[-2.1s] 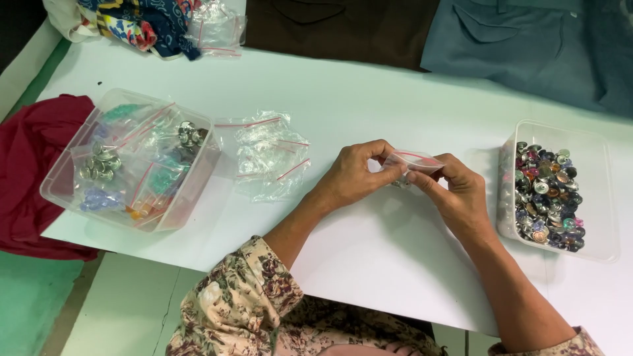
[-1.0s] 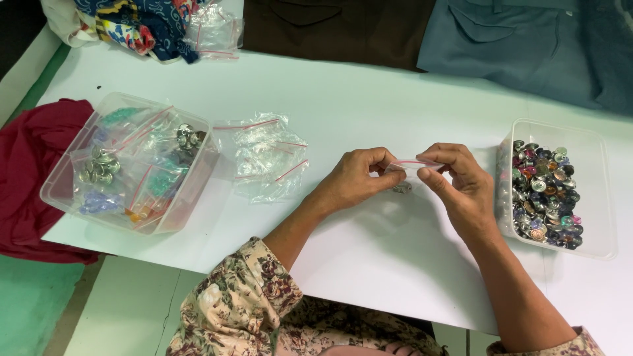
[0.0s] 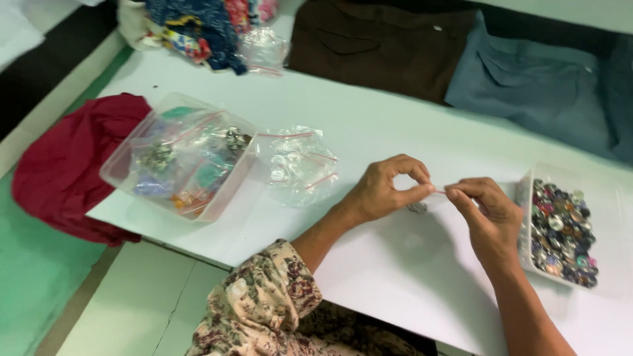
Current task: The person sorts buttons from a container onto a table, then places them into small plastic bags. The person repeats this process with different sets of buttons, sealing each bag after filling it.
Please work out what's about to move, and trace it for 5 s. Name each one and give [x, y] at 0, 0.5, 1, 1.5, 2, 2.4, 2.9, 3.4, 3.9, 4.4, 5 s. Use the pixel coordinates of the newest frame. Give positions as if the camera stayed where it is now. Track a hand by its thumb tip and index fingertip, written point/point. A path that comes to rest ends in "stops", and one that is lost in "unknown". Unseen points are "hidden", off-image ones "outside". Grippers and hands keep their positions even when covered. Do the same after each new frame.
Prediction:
small zip bag of silver buttons: [423, 201] [330, 193] [191, 132] [204, 137] stops
left hand: [430, 189]/[425, 190] [325, 172]/[325, 172] [192, 148]/[188, 142] [218, 151]/[220, 135] [478, 224]/[484, 214] [515, 260]/[499, 259] [536, 209]/[535, 212] [532, 212]/[534, 213] [531, 217]/[529, 210] [542, 218]/[535, 213] [410, 210]/[399, 209]
right hand: [449, 193]/[450, 191] [357, 170]/[358, 172] [213, 148]/[212, 139] [255, 170]/[249, 152] [545, 231]/[526, 210] [570, 280]/[535, 274] [611, 225]/[588, 218] [565, 227]/[565, 220] [552, 227]/[552, 224] [561, 229]/[559, 219] [425, 218]/[424, 214]

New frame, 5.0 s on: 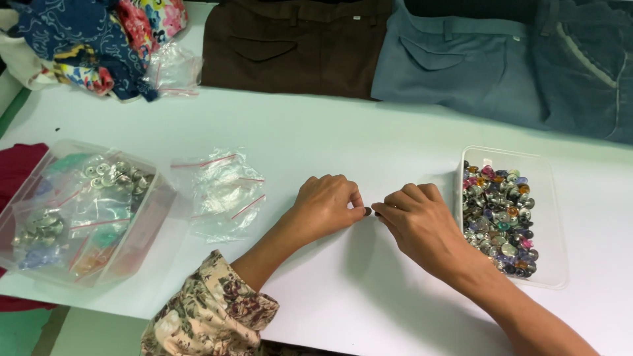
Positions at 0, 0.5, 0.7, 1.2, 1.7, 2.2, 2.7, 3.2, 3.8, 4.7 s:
round bronze button: [367, 211] [361, 207] [362, 203] [367, 190] stops
round bronze button: [378, 213] [369, 206] [373, 201] [383, 190] stops
round bronze button: hidden hidden hidden hidden hidden hidden [369, 220] [364, 220] [366, 215] [369, 205]
round bronze button: hidden hidden hidden hidden hidden hidden [395, 224] [373, 220] [375, 213] [378, 202]
left hand: [364, 210]/[354, 210] [353, 199]/[352, 196] [379, 194]/[379, 190] [471, 205]/[478, 213] [472, 202]/[477, 200] [482, 201]/[484, 192] [367, 227]/[367, 213] [360, 228]/[358, 211] [454, 211]/[455, 207] [494, 218]/[483, 207]
right hand: [380, 215]/[378, 212] [378, 209]/[375, 205] [403, 202]/[400, 197] [517, 230]/[506, 223] [503, 224]/[507, 220] [513, 204]/[514, 201] [401, 224]/[400, 220] [380, 218]/[382, 215] [486, 212]/[486, 199] [515, 213]/[515, 225]

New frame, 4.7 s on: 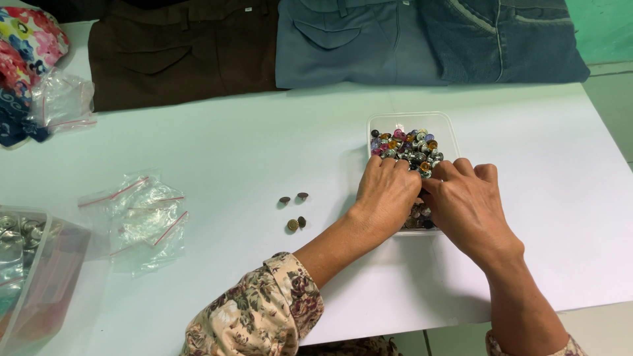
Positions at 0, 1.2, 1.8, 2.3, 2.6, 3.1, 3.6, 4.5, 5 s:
round bronze button: hidden [300, 238] [275, 252] [282, 252] stops
round bronze button: hidden [337, 235] [294, 244] [297, 242] stops
round bronze button: hidden hidden hidden hidden hidden hidden hidden [295, 258] [352, 239]
left hand: [418, 200]/[406, 192] [305, 232]/[304, 236] [282, 244]/[282, 236] [329, 226]/[333, 219] [384, 208]/[392, 214] [397, 209]/[401, 208] [391, 208]/[397, 209] [333, 249]/[325, 249] [379, 231]/[371, 230]
right hand: [431, 193]/[433, 205] [347, 241]/[334, 233] [309, 247]/[295, 241] [354, 236]/[341, 225] [436, 208]/[431, 204] [433, 214]/[428, 195] [432, 185]/[425, 192] [374, 226]/[378, 230] [405, 166]/[405, 164]

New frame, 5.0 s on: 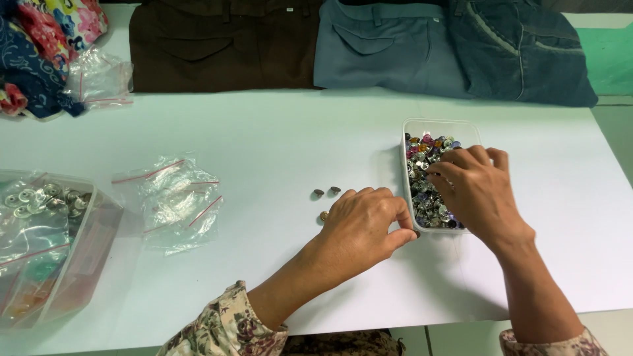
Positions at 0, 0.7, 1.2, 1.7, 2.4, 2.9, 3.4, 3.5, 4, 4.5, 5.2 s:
round bronze button: [318, 193] [318, 193] [318, 193] [318, 193] [318, 193] [318, 193] [318, 193] [318, 193] [318, 193] [318, 193] [332, 182]
round bronze button: [415, 234] [331, 270] [327, 274] [337, 266] stops
round bronze button: hidden [361, 251] [337, 267] hidden hidden hidden [345, 249] stops
round bronze button: hidden hidden hidden hidden hidden hidden [406, 155] [382, 152] [335, 168] [330, 163] [331, 163]
round bronze button: hidden hidden hidden hidden hidden hidden hidden [404, 151] [343, 166] [337, 159] [334, 165]
left hand: [411, 234]/[403, 232] [327, 271]/[319, 272] [324, 275]/[318, 267] [403, 211]/[397, 209] [421, 166]/[423, 165] [425, 168]/[423, 165] [406, 152]/[402, 157] [377, 150]/[375, 151] [327, 168]/[325, 167] [322, 171]/[322, 165] [329, 186]/[322, 180]
right hand: [432, 175]/[432, 173] [361, 257]/[358, 247] [342, 269]/[337, 255] [472, 183]/[467, 177] [454, 182]/[455, 177] [451, 189]/[450, 184] [438, 160]/[438, 159] [413, 157]/[414, 152] [353, 169]/[351, 167] [350, 167]/[347, 161] [342, 183]/[342, 176]

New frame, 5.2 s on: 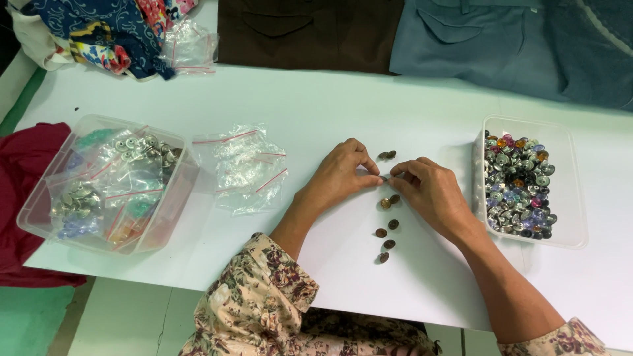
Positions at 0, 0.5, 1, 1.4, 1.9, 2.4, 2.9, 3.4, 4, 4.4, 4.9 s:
small clear zip bag with red seal: [260, 188] [260, 188] [260, 188] [260, 188] [254, 190] [263, 193] [327, 189] [362, 215] [362, 210] [365, 202] [367, 201]
empty clear zip bag with red seal: hidden hidden hidden hidden [262, 166] [266, 163] [273, 163] [281, 163] stops
round bronze button: [385, 204] [382, 205] [378, 209] stops
round bronze button: [394, 199] [386, 201] [386, 206] stops
left hand: [380, 182]/[374, 175] [381, 209]/[372, 181] [362, 209]/[353, 191] [247, 226]/[244, 222] [246, 229]/[245, 226] [277, 210]/[271, 192] [316, 163]/[318, 161] [367, 230]/[384, 177] [386, 227]/[385, 176] [392, 214]/[380, 176] [398, 213]/[382, 178]
right hand: [395, 181]/[395, 174] [392, 203]/[400, 173] [374, 195]/[374, 181] [300, 212]/[300, 200] [291, 192]/[292, 190] [293, 199]/[294, 197] [362, 184]/[357, 181] [379, 201]/[379, 198] [374, 212]/[372, 215] [384, 217]/[384, 225] [385, 213]/[384, 221]

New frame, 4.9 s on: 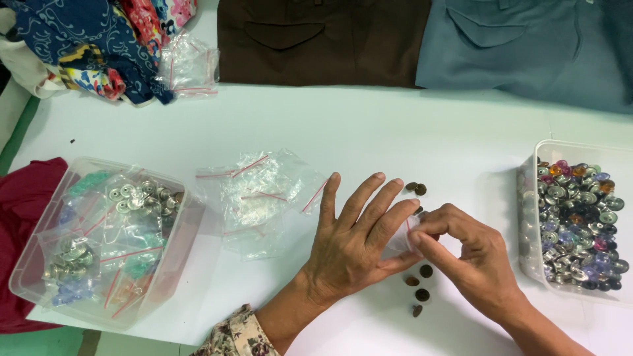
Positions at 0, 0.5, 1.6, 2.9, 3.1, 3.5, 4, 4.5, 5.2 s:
small clear zip bag with red seal: [400, 238] [403, 238] [405, 228] [374, 204] [373, 204] [377, 212] [371, 212] stops
round bronze button: [407, 200] [407, 200] [407, 200] [407, 200] [407, 200] hidden hidden hidden [393, 198]
round bronze button: [411, 186] [411, 186] [411, 186] [409, 177] [412, 175] [386, 206] [370, 212] stops
round bronze button: [420, 189] [420, 189] [420, 189] [416, 180] [416, 178] [403, 203] [373, 215] stops
left hand: [431, 242]/[413, 202] [432, 250]/[416, 206] [430, 240]/[409, 196] [398, 206]/[377, 179] [398, 207]/[378, 180] [403, 220]/[382, 186] [396, 214]/[376, 183] stops
right hand: [415, 237]/[414, 246] [424, 235]/[413, 247] [427, 226]/[425, 236] [417, 185]/[410, 174] [419, 185]/[415, 172] [410, 210]/[409, 200] [410, 212]/[406, 200] [415, 198]/[411, 188] [420, 202]/[412, 193]

